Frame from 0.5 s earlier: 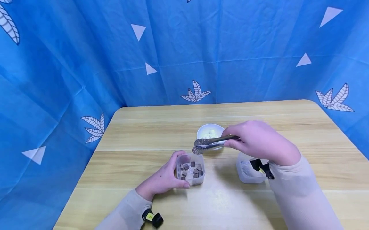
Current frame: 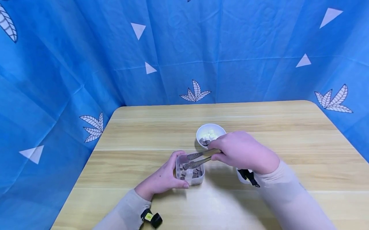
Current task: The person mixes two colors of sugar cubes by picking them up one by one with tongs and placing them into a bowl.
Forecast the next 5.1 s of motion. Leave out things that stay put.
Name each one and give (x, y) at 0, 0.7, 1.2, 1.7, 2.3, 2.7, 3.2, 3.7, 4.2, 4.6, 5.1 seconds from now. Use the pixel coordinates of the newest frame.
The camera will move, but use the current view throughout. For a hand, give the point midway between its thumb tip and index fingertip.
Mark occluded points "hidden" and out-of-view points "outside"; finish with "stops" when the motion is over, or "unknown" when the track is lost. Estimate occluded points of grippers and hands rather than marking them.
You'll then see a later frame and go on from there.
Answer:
metal tongs: (200, 158) (194, 164) (197, 159) (215, 135) (224, 130) (220, 134) (207, 152) (195, 169) (194, 163) stops
brown sugar cube: (185, 167) (185, 167) (184, 165) (197, 139) hidden hidden hidden hidden hidden hidden hidden
right hand: (209, 158) (202, 165) (205, 158) (223, 136) (233, 131) (230, 135) (217, 151) (204, 167) (200, 162) stops

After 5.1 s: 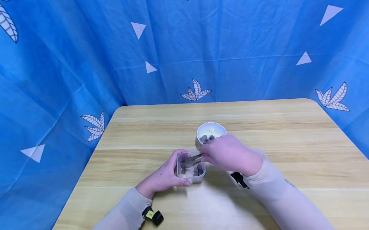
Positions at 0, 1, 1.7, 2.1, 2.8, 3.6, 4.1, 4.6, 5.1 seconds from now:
metal tongs: (194, 160) (232, 124) (231, 127) (212, 144) (195, 166) (195, 163) (210, 141) (230, 124) (232, 125)
brown sugar cube: (184, 165) (216, 128) (219, 139) stops
brown sugar cube: (183, 171) (183, 171) (183, 171) (183, 171) (183, 171) (184, 169) (193, 148) (214, 127) (219, 135)
right hand: (201, 159) (240, 124) (240, 127) (221, 144) (201, 164) (203, 162) (220, 141) (239, 124) (241, 125)

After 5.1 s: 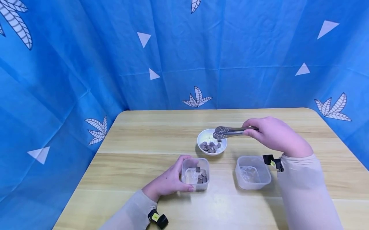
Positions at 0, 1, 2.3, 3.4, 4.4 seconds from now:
metal tongs: (232, 132) (207, 167) (198, 165) (202, 167) (223, 133)
brown sugar cube: hidden hidden hidden (195, 172) (203, 138)
right hand: (241, 132) (214, 164) (205, 164) (210, 166) (232, 134)

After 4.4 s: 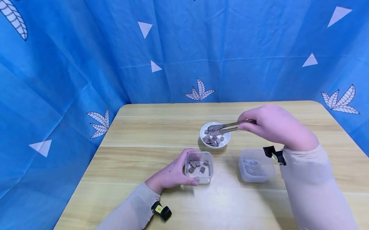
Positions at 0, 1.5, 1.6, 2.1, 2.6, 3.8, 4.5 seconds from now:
metal tongs: (227, 127) (218, 149) (215, 154) (211, 163) (212, 158) (233, 131) (211, 157)
right hand: (236, 128) (227, 149) (224, 152) (218, 163) (218, 160) (240, 133) (220, 157)

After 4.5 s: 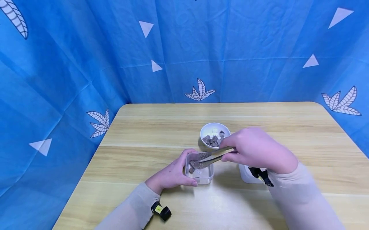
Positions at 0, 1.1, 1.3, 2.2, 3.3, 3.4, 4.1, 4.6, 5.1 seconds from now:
metal tongs: (211, 157) (210, 158) (217, 149) (238, 129) (213, 158) (211, 159) (208, 159) (218, 148) (229, 130)
brown sugar cube: hidden (193, 165) (197, 158) (221, 133) hidden hidden hidden hidden hidden
brown sugar cube: hidden hidden hidden (197, 164) hidden hidden (197, 165) (200, 153) (213, 135)
right hand: (220, 157) (219, 159) (225, 151) (245, 130) (221, 159) (219, 161) (215, 162) (225, 150) (236, 133)

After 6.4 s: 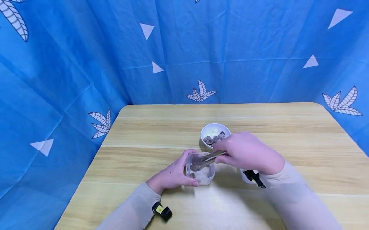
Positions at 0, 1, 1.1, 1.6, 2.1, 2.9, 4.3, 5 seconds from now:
metal tongs: (207, 160) (224, 142) (227, 140) (241, 133) (234, 137) (211, 165) (235, 133) (233, 136)
brown sugar cube: (193, 168) (204, 149) (206, 146) (222, 138) hidden hidden hidden hidden
right hand: (213, 160) (231, 144) (235, 141) (250, 133) (243, 138) (218, 164) (244, 133) (242, 136)

